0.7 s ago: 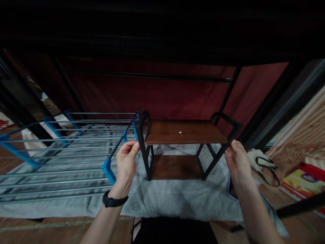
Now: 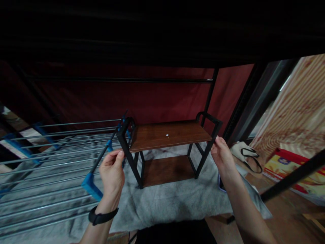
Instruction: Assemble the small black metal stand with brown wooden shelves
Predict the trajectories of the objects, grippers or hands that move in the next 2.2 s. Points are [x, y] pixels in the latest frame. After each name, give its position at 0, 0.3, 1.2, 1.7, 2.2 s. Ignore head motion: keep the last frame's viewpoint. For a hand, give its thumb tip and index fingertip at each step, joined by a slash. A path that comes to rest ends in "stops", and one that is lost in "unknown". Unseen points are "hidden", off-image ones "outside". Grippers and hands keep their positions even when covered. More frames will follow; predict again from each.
left hand: [123, 152]/[121, 152] [123, 153]/[121, 151] [121, 141]/[119, 139] unknown
right hand: [216, 138]/[217, 141] [215, 138]/[217, 140] [215, 134]/[214, 133] [202, 123]/[203, 123] [203, 125]/[204, 125]

